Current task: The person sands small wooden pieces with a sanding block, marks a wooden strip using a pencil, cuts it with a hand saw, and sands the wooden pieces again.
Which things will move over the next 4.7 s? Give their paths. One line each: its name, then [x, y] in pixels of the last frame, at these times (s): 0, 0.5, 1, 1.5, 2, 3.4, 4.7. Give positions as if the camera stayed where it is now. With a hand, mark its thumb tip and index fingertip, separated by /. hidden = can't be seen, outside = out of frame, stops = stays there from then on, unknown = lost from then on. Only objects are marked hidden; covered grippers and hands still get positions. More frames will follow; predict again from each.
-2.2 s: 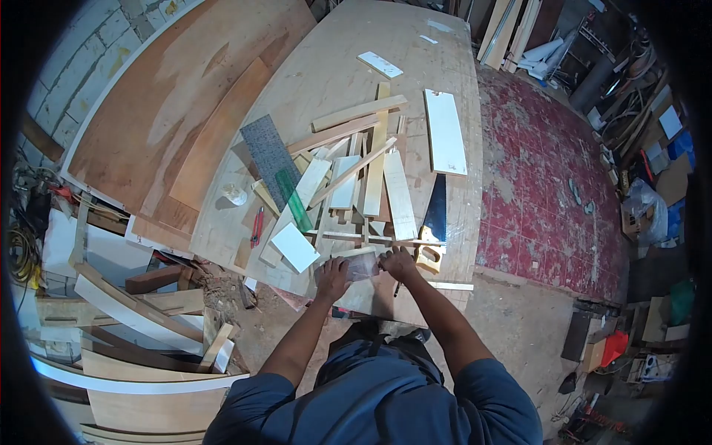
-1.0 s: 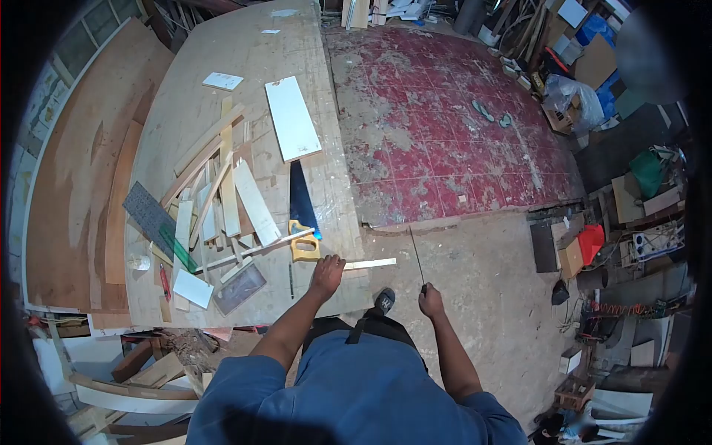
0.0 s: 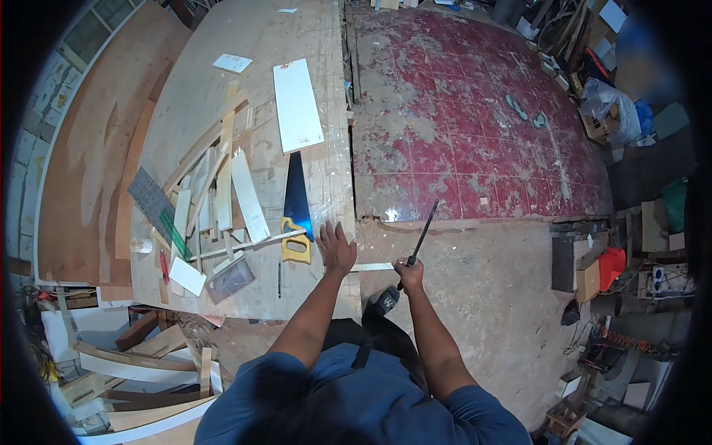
short pale wooden strip: [370, 267] [362, 254] [362, 250] [365, 259] [361, 259] hidden [358, 255]
slim black-handled hand saw: [422, 240] [420, 239] [375, 250] [359, 277] [359, 284] stops
right hand: [393, 263]/[401, 262] [392, 263]/[401, 263] [375, 279]/[381, 275] [357, 295]/[366, 285] [356, 303]/[366, 296] [357, 306]/[363, 305] [356, 305]/[363, 306]

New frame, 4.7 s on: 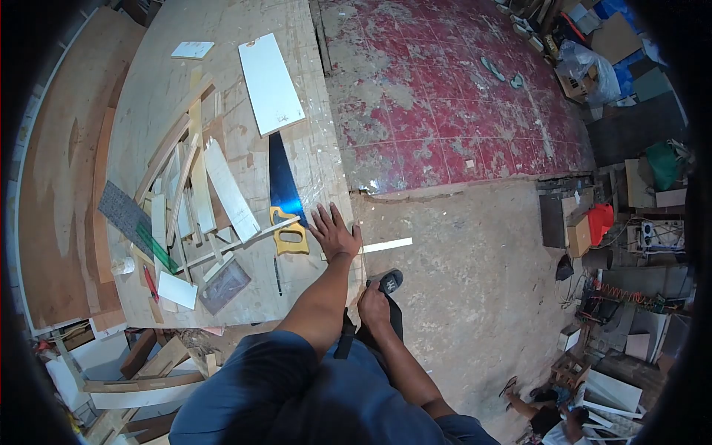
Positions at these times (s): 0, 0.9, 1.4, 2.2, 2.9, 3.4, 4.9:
slim black-handled hand saw: [365, 269] [365, 269] [364, 266] [365, 267] [362, 251] [365, 265] [364, 254]
right hand: [367, 291]/[374, 290] [368, 293]/[374, 292] [368, 292]/[374, 291] [367, 292]/[373, 290] [364, 269]/[368, 268] [370, 291]/[374, 291] [365, 273]/[371, 272]

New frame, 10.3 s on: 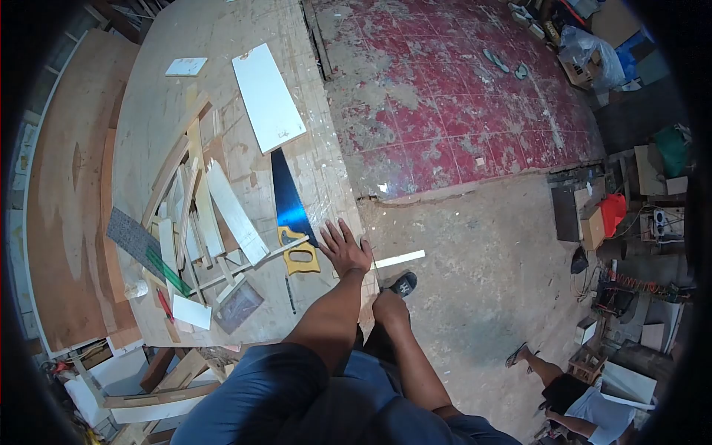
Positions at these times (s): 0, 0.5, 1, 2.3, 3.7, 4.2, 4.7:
slim black-handled hand saw: [377, 275] [376, 268] [374, 261] [378, 277] [375, 266] [377, 278] [377, 275]

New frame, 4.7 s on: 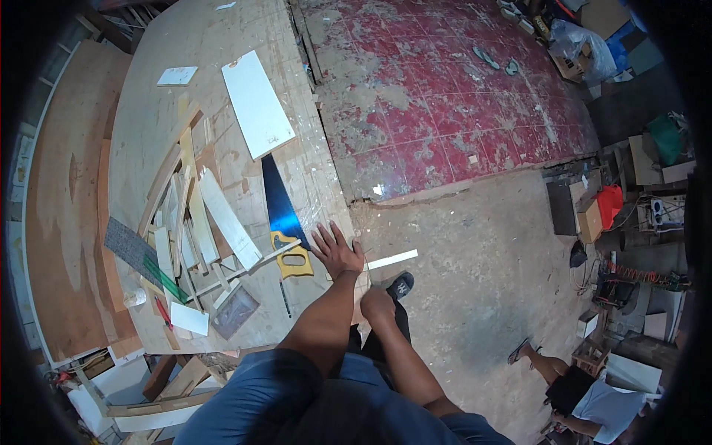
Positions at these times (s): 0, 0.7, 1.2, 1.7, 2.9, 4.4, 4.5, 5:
slim black-handled hand saw: [369, 276] [371, 276] [368, 266] [368, 270] [369, 284] [370, 279] [370, 280] [381, 291]
right hand: [370, 294]/[371, 296] [371, 295]/[373, 294] [370, 287]/[371, 288] [371, 286]/[372, 289] [373, 305]/[378, 303] [373, 300]/[373, 301] [373, 300]/[373, 300] [389, 323]/[391, 324]

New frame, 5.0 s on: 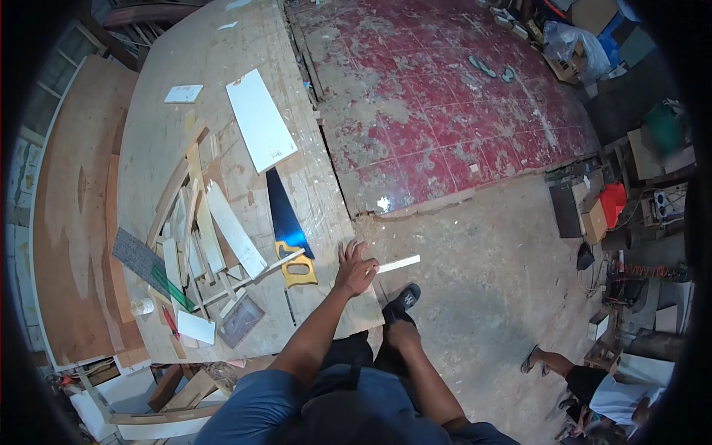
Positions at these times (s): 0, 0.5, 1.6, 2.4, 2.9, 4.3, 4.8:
short pale wooden strip: [397, 264] [365, 271] [261, 369] [243, 351] [248, 364] [239, 346] [245, 339]
slim black-handled hand saw: [385, 299] [463, 286] [292, 280] [304, 283] stops
left hand: [377, 270]/[376, 268] [352, 272]/[349, 266] [285, 359]/[285, 356] [261, 348]/[262, 347] [244, 358]/[237, 355] [217, 335]/[221, 332] [233, 328]/[224, 319]
right hand: [393, 329]/[395, 330] [461, 313]/[468, 316] [317, 290]/[312, 280] [265, 334]/[267, 336] [253, 342]/[258, 346] [243, 348]/[242, 345] [246, 339]/[246, 338]

